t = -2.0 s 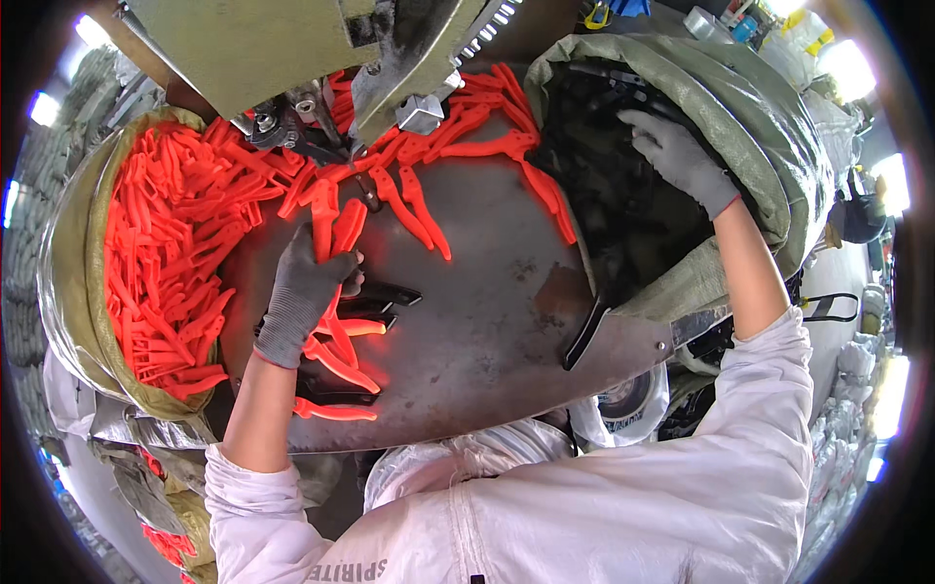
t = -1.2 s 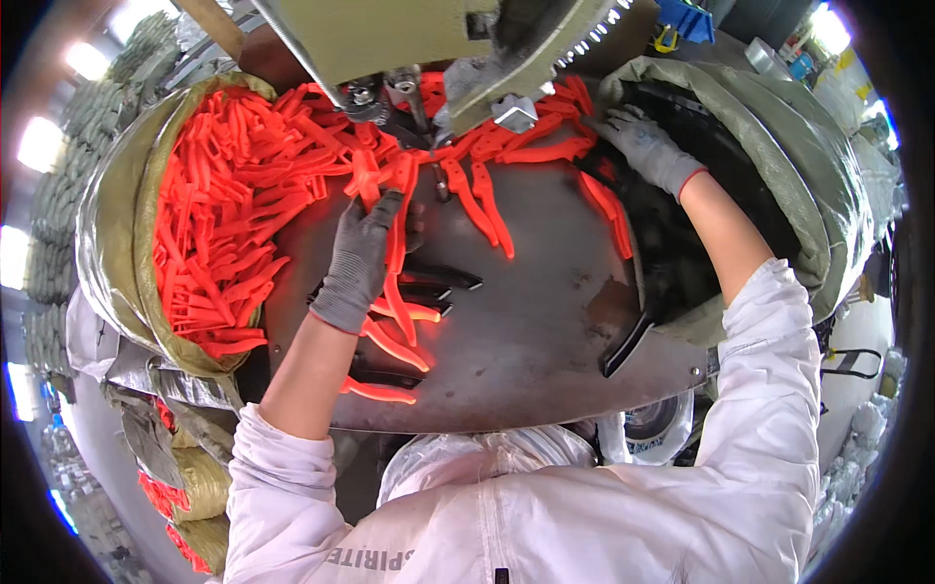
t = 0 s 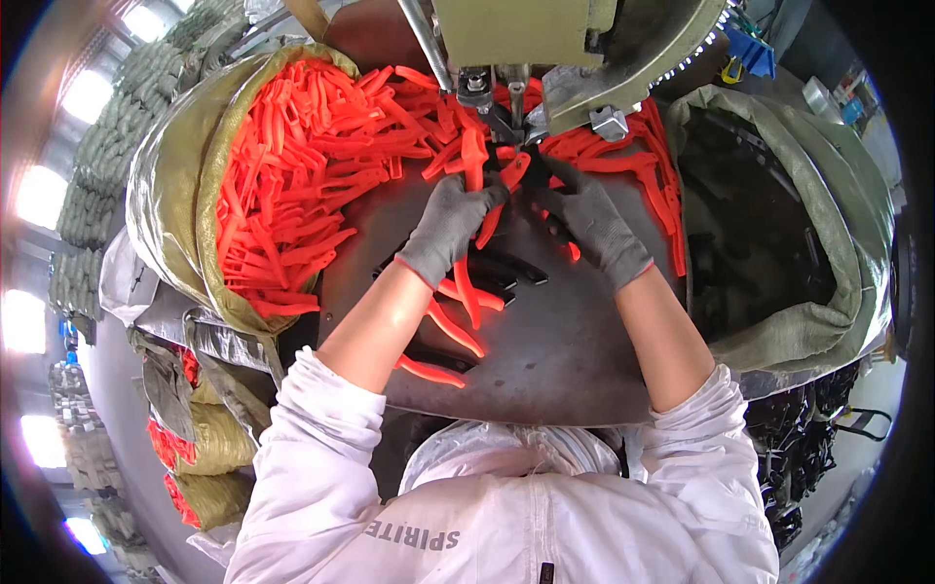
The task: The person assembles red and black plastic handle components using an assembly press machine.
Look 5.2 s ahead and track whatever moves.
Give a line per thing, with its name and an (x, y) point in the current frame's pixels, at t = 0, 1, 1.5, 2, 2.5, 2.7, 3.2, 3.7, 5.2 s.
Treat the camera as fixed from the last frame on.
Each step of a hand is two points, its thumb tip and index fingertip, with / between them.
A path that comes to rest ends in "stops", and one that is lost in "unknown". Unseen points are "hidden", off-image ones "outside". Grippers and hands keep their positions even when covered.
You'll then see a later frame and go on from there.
red plastic handle: (501, 193) (502, 230) (451, 280) stops
red plastic handle: (473, 161) (492, 193) (460, 213) (494, 190) (502, 198) (498, 201) (505, 213) hidden (440, 274)
red plastic handle: hidden hidden hidden hidden hidden hidden (384, 167) (568, 207) (499, 195)
red plastic handle: hidden hidden hidden hidden hidden hidden (370, 177) (539, 204) (361, 405)
black plastic tool body: (538, 178) (536, 207) (488, 270) (488, 270) (488, 270) (488, 270) (488, 270) hidden hidden
black plastic tool body: hidden hidden (725, 282) (565, 167) (538, 178) (538, 178) (536, 192) (531, 265) (465, 261)
assembled red and black tool: (424, 366) (424, 366) (424, 366) (424, 366) (424, 366) (424, 366) (424, 366) (424, 366) (384, 384)
left hand: (505, 182)/(499, 183) (494, 182)/(495, 206) (467, 190)/(474, 201) (503, 167)/(509, 182) (494, 183)/(487, 186) (376, 179)/(367, 161) (379, 179)/(379, 151) (551, 239)/(529, 193) (370, 417)/(352, 378)
right hand: (535, 191)/(535, 165) (537, 207)/(533, 180) (746, 280)/(738, 246) (576, 181)/(574, 158) (537, 190)/(536, 167) (535, 183)/(537, 170) (543, 208)/(538, 186) (541, 264)/(552, 224) (550, 190)/(542, 177)

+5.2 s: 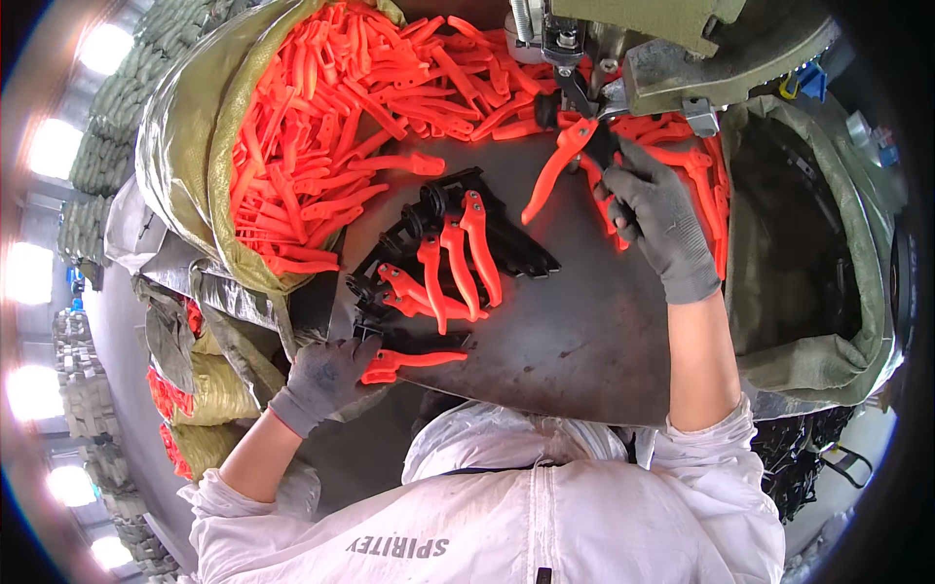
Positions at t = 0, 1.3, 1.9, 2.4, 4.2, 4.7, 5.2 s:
red plastic handle: (554, 168) hidden hidden hidden hidden (453, 235) (453, 235)
red plastic handle: (374, 375) (606, 201) (552, 165) (561, 173) (488, 250) stops
red plastic handle: hidden hidden hidden hidden (556, 161) (559, 169) (562, 179)
black plastic tool body: (600, 149) (525, 247) (525, 247) (525, 247) hidden hidden hidden
black plastic tool body: hidden hidden (612, 148) (596, 153) (511, 241) stops
black plastic tool body: hidden hidden hidden hidden (611, 148) (594, 157) (594, 163)
assembled red and black tool: (402, 355) (330, 239) stops
left hand: (382, 389)/(367, 345) (603, 217)/(587, 217) (565, 144)/(571, 164) (530, 147)/(519, 148) (561, 143)/(560, 157) (427, 123)/(434, 104) (440, 126)/(432, 111)
right hand: (610, 172)/(601, 157) (764, 197)/(766, 212) (627, 173)/(624, 140) (604, 182)/(604, 148) (625, 175)/(621, 144) (605, 188)/(607, 149) (607, 195)/(603, 161)

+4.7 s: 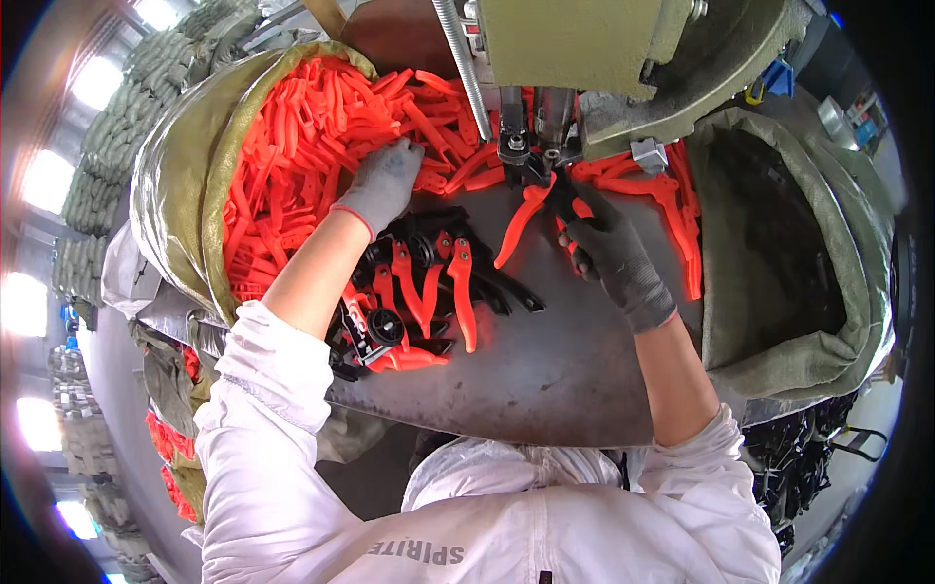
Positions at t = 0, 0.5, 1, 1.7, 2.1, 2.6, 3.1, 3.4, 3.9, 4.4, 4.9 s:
red plastic handle: (522, 219) (524, 230) (441, 298) stops
red plastic handle: hidden (423, 159) (576, 208) (524, 211) (523, 217) (533, 230) (521, 186) (474, 298) stops
red plastic handle: hidden hidden hidden hidden hidden hidden (549, 244) (492, 237) (518, 208) (516, 207) (523, 217)
black plastic tool body: (561, 197) (560, 203) (524, 241) (472, 295) (472, 295) (472, 295) hidden hidden hidden hidden hidden
black plastic tool body: hidden hidden hidden (598, 186) (562, 195) (562, 204) (548, 199) (495, 298) stops
black plastic tool body: hidden hidden hidden hidden hidden hidden hidden (765, 177) (693, 180) (572, 185) (562, 197)
left hand: (404, 175)/(409, 156) (416, 177)/(408, 162) (544, 217)/(536, 221) (526, 192)/(532, 204) (461, 174)/(451, 176) (394, 194)/(392, 188) (546, 263)/(530, 242) (499, 235)/(502, 235) (530, 189)/(530, 202) (532, 184)/(535, 200) (421, 171)/(416, 168)
right hand: (573, 226)/(574, 187) (574, 233)/(571, 199) (590, 249)/(585, 209) (607, 205)/(603, 176) (565, 217)/(561, 188) (571, 226)/(564, 195) (552, 234)/(545, 209) (782, 196)/(789, 185) (693, 209)/(694, 189) (586, 220)/(581, 184) (568, 218)/(564, 190)

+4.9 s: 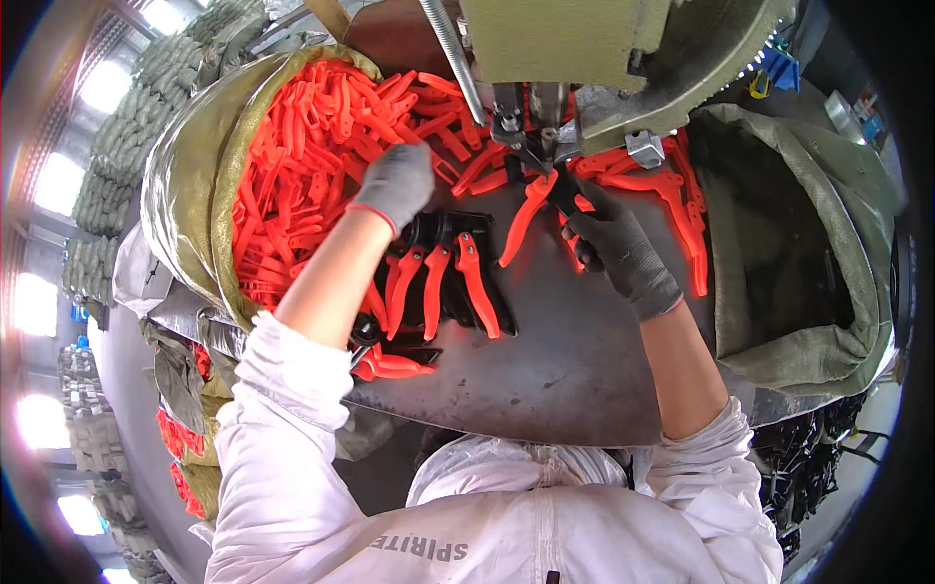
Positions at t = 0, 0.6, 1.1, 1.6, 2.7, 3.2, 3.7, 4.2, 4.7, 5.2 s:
red plastic handle: (524, 215) (535, 231) (472, 303) stops
red plastic handle: hidden (394, 198) (554, 221) (514, 204) (522, 207) (535, 230) (518, 253) (500, 277) stops
red plastic handle: hidden hidden hidden hidden hidden (414, 157) (515, 208) (516, 205) (525, 218) (534, 230)
black plastic tool body: (565, 194) (562, 203) (494, 311) stops
black plastic tool body: hidden hidden hidden (759, 227) (557, 188) (574, 207) (550, 246) (522, 290) stops
black plastic tool body: hidden hidden hidden hidden hidden hidden (715, 162) (572, 180) (563, 194) (562, 203)
left hand: (426, 170)/(422, 167) (395, 200)/(398, 187) (554, 216)/(555, 226) (522, 190)/(528, 201) (409, 170)/(417, 159) (405, 171)/(408, 151) (519, 234)/(509, 239) (526, 184)/(533, 200) (431, 171)/(443, 155) (439, 165)/(429, 132)
right hand: (571, 215)/(568, 187) (579, 229)/(574, 198) (627, 234)/(617, 217) (746, 247)/(748, 215) (575, 215)/(575, 178) (570, 233)/(567, 200) (728, 173)/(730, 149) (591, 207)/(586, 176) (572, 220)/(575, 188) (573, 233)/(571, 204)

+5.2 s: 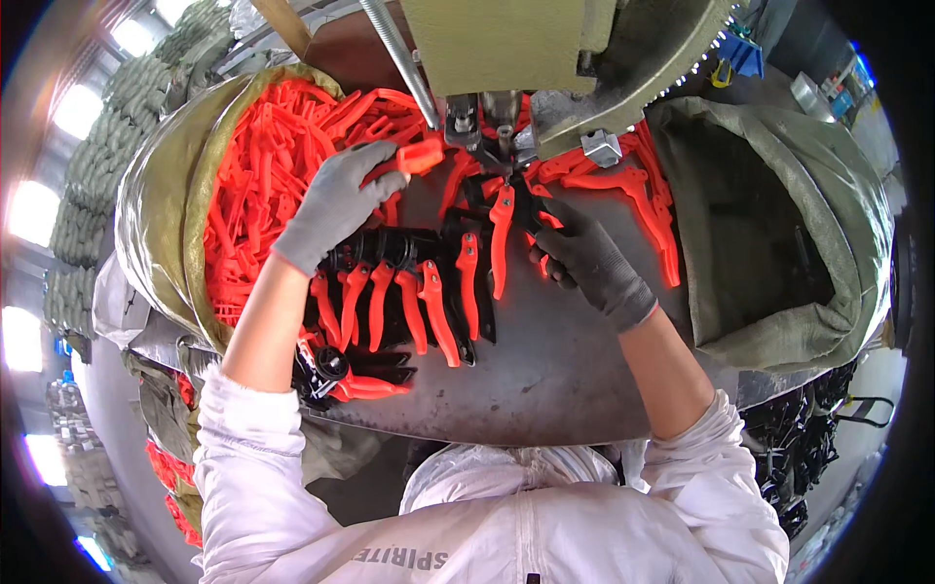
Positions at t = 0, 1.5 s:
red plastic handle: (406, 162) (477, 214)
left hand: (401, 179)/(390, 146) (496, 197)/(499, 213)
right hand: (539, 236)/(535, 207) (529, 214)/(529, 170)

